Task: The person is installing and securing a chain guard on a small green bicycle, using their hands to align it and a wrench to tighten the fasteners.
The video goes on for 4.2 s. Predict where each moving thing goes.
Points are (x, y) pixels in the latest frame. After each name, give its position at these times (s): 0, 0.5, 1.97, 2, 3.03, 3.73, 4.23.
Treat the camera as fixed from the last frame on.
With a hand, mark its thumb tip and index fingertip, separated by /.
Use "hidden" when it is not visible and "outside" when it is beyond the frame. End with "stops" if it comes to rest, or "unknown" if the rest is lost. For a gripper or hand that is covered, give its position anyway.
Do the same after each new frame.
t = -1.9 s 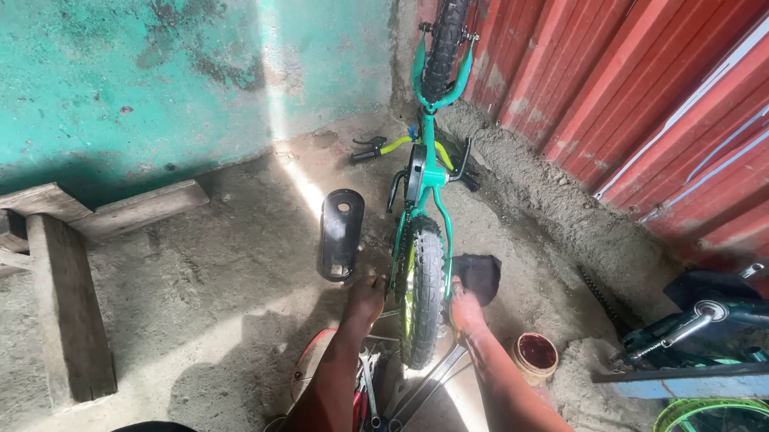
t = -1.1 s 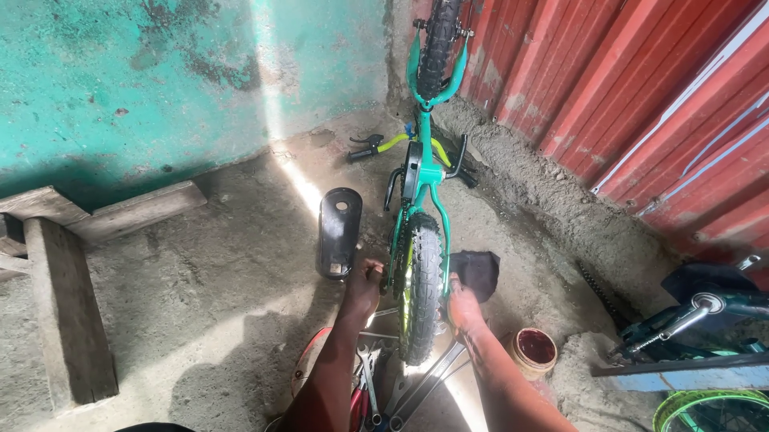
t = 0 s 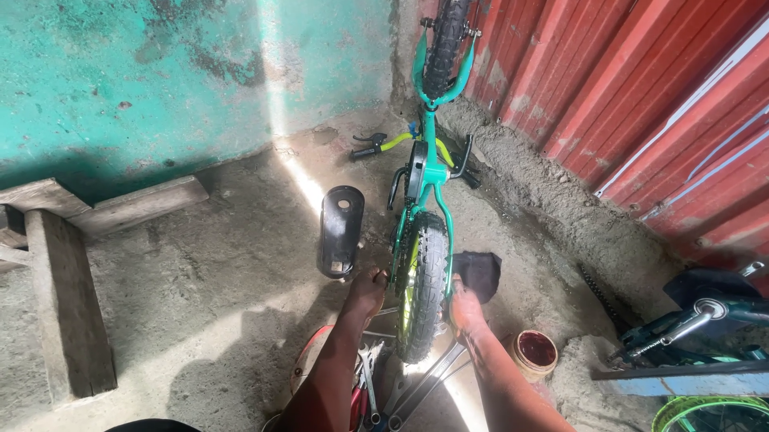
small green bicycle: (430, 176) (432, 180) (449, 197) (445, 195) (430, 177) stops
bent silver socket wrench: (381, 336) (378, 336) (519, 264) (535, 269) (461, 309) (468, 259) (456, 324)
left hand: (383, 274)/(387, 285) (357, 324)/(358, 332) (451, 315)/(458, 335) (464, 322)/(467, 343) (380, 274)/(388, 279) (379, 272)/(384, 277) (378, 270)/(383, 274)
right hand: (457, 275)/(448, 300) (461, 282)/(456, 299) (521, 263)/(490, 258) (531, 262)/(506, 257) (469, 304)/(456, 317) (493, 239)/(479, 229) (453, 327)/(449, 332)

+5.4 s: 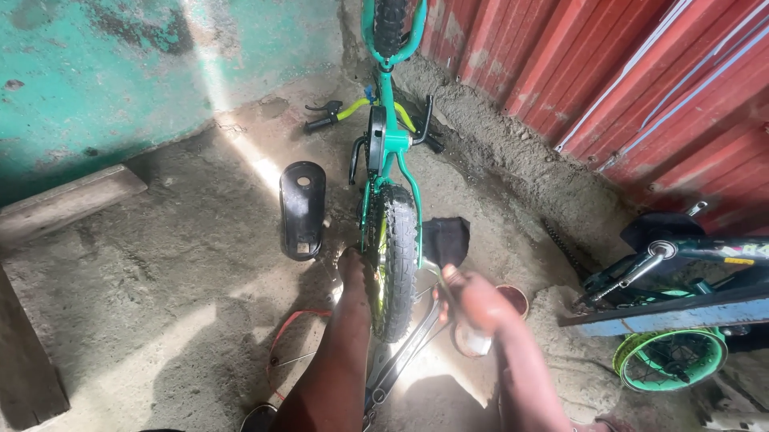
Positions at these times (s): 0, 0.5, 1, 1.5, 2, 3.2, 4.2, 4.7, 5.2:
bent silver socket wrench: (454, 304) (444, 237) (434, 285) (444, 214) (428, 262) (439, 280) (428, 250) (404, 264) (406, 268)
left hand: (354, 247)/(359, 250) (335, 255)/(322, 257) (347, 260)/(356, 259) (350, 259)/(359, 259) (346, 252)/(355, 254) (343, 248)/(349, 254) (363, 305)/(368, 299) (346, 297)/(359, 291) (348, 171)/(357, 168)
right hand: (439, 269)/(436, 278) (452, 214)/(445, 207) (430, 283)/(427, 289) (459, 192)/(455, 183) (429, 248)/(421, 253) (447, 268)/(447, 282) (409, 265)/(438, 257) (392, 276)/(411, 285) (400, 281)/(410, 279)

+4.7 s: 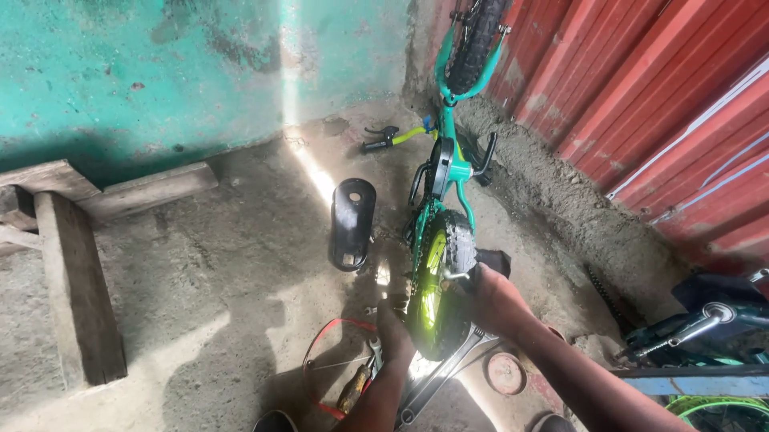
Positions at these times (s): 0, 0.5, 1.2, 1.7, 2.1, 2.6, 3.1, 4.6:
left hand: (397, 303)/(409, 299) (418, 186)/(423, 185) (435, 158)/(440, 151) (433, 172)/(441, 153) (437, 171)/(445, 153) (437, 167)/(443, 152) (440, 162)/(444, 152) (430, 187)/(437, 193)
right hand: (451, 287)/(466, 298) (456, 293)/(464, 293) (446, 294)/(478, 283) (454, 294)/(476, 280) stops

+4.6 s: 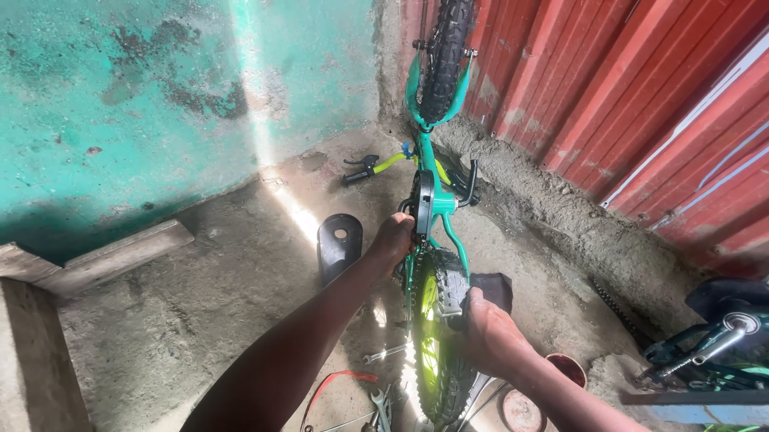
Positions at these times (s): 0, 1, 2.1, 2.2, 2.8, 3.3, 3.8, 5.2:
left hand: (410, 222)/(418, 228) (416, 234)/(414, 226) (415, 192)/(417, 184) (415, 191)/(417, 183) (415, 194)/(418, 184) (415, 190)/(419, 178) (416, 190)/(422, 183) (395, 216)/(412, 192)

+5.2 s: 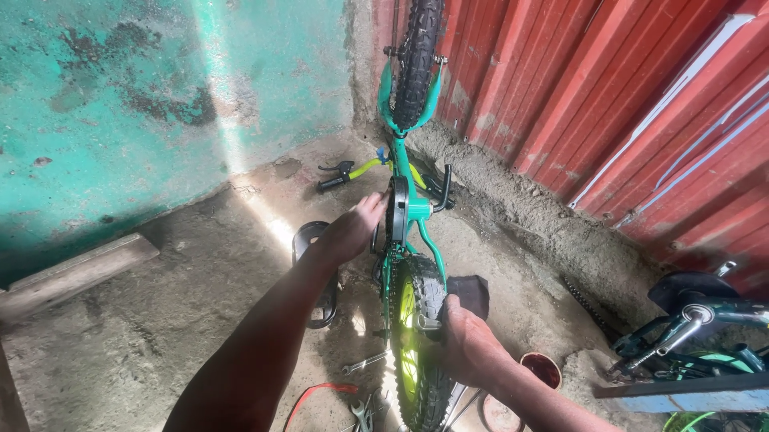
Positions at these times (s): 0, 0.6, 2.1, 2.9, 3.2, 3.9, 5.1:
bent silver socket wrench: (434, 326) (439, 323) (473, 346) (453, 342) (461, 345) (463, 355) (459, 353)
left hand: (371, 225)/(387, 201) (366, 240)/(378, 214) (380, 227)/(383, 226) (384, 216)/(386, 210) (380, 214)/(382, 207) (387, 208)/(390, 213) (384, 198)/(389, 204)
right hand: (421, 345)/(442, 325) (435, 347)/(447, 325) (475, 357)/(474, 359) (451, 337)/(459, 363) (458, 342)/(454, 367) (468, 353)/(454, 384) (449, 367)/(449, 366)

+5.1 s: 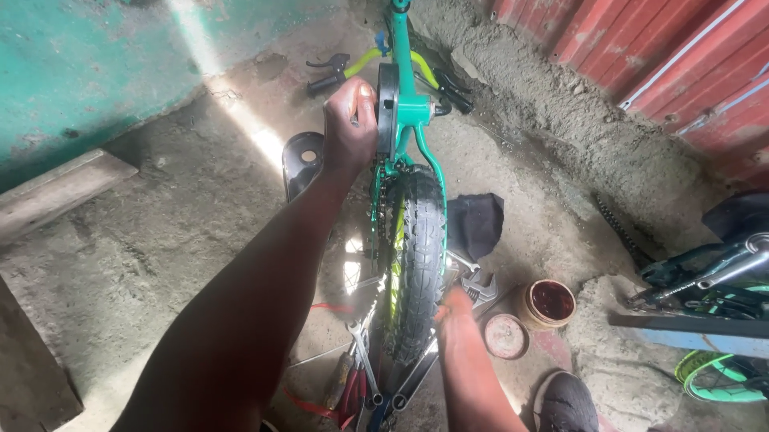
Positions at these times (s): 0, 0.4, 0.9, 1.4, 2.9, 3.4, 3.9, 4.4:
small green bicycle: (407, 114) (403, 112) (407, 111) (412, 122) (421, 126) (413, 120) (408, 130) (407, 127)
bent silver socket wrench: (464, 276) (466, 269) (473, 203) (522, 317) (519, 316) (511, 317) (519, 321) (511, 309)
left hand: (365, 96)/(372, 106) (357, 89)/(372, 110) (361, 88)/(374, 109) (364, 82)/(373, 93) (356, 103)/(360, 128) (366, 240)/(368, 248) (384, 277)/(369, 264) (383, 275)/(376, 267)
right hand: (453, 289)/(453, 288) (458, 263)/(452, 268) (487, 141)/(456, 161) (546, 326)/(513, 346) (574, 325)/(526, 323) (487, 302)/(475, 295) (502, 301)/(475, 299) (481, 303)/(487, 286)

